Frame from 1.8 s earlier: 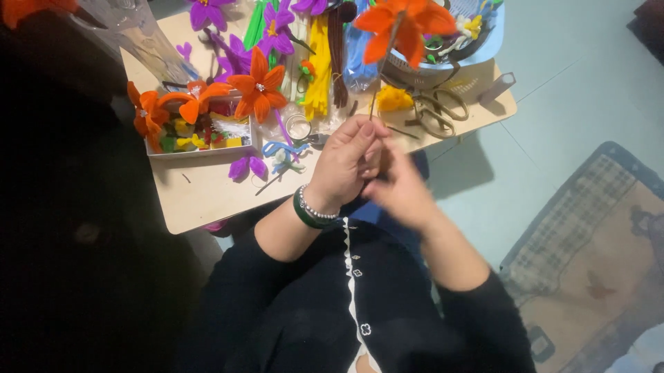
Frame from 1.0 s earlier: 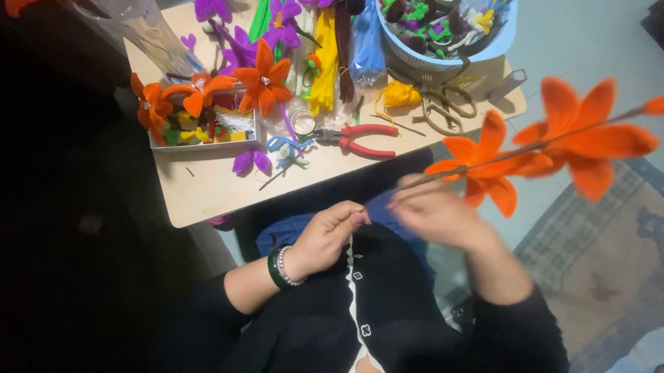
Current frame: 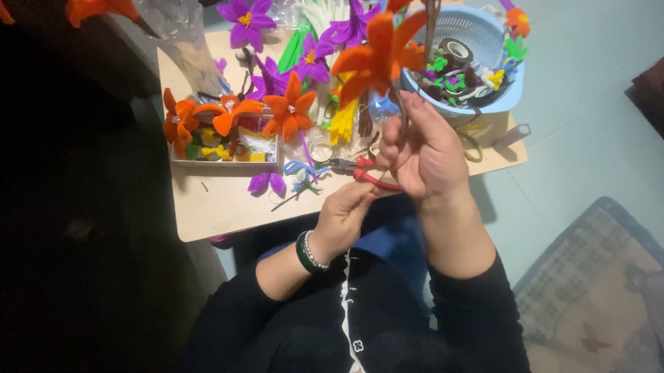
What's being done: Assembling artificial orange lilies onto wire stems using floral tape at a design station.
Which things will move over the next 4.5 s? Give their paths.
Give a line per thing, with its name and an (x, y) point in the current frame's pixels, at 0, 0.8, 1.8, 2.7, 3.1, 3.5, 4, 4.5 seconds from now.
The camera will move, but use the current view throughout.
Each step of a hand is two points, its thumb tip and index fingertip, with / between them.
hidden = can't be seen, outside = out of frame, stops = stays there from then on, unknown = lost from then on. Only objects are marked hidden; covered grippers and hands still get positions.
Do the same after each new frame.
orange lily stem with two blooms and a bud: (394, 57) (461, 44) (474, 95) (406, 118) (419, 122) (426, 126) (433, 120) (409, 139)
left hand: (371, 192)/(382, 189) (365, 220)/(373, 201) (363, 202)/(380, 192) (371, 198)/(376, 185) (364, 196)/(371, 180) (359, 195)/(365, 177) (360, 192)/(372, 180) (366, 182)/(368, 169)
right hand: (417, 102)/(400, 91) (473, 76)/(453, 66) (414, 151)/(413, 135) (424, 105)/(404, 97) (398, 135)/(413, 105) (464, 145)/(421, 127) (404, 155)/(395, 133) (398, 150)/(398, 141)

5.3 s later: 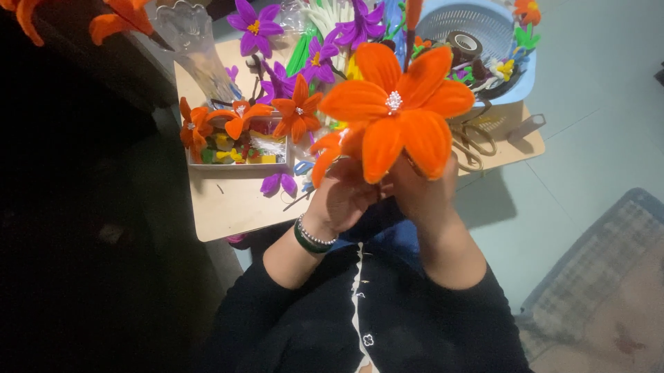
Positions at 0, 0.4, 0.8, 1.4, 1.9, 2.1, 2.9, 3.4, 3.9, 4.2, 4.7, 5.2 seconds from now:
orange lily stem with two blooms and a bud: (389, 119) (357, 110) (341, 113) (338, 118) (328, 96) (324, 91) (361, 93) (387, 113) (386, 109) (387, 109) (375, 100) (382, 108)
left hand: (374, 175)/(374, 155) (387, 175)/(382, 167) (374, 165)/(368, 155) (384, 174)/(371, 153) (377, 165)/(375, 149) (354, 143)/(372, 137) (370, 154)/(395, 160) (399, 189)/(389, 165) (391, 186)/(379, 137) (394, 182)/(398, 158) (394, 180)/(398, 176) (383, 194)/(392, 193)
right hand: (388, 150)/(397, 134) (366, 142)/(376, 130) (378, 193)/(367, 182) (383, 203)/(372, 199) (378, 208)/(363, 207) (378, 210)/(365, 209) (376, 222)/(366, 220) (377, 208)/(363, 209) (380, 212)/(364, 211) (379, 213)/(362, 214) (377, 212)/(363, 208) (383, 212)/(365, 213)

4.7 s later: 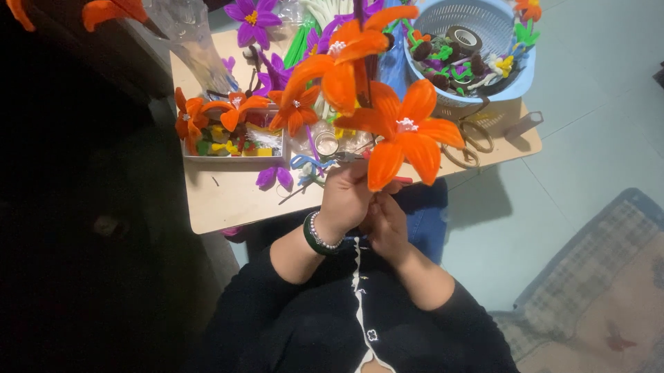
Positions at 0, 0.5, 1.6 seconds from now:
orange lily stem with two blooms and a bud: (373, 95) (381, 103) (402, 103)
left hand: (391, 176)/(395, 172) (379, 190)/(389, 189) (390, 181)/(396, 191)
right hand: (373, 208)/(360, 204) (380, 208)/(361, 208) (389, 215)/(375, 221)

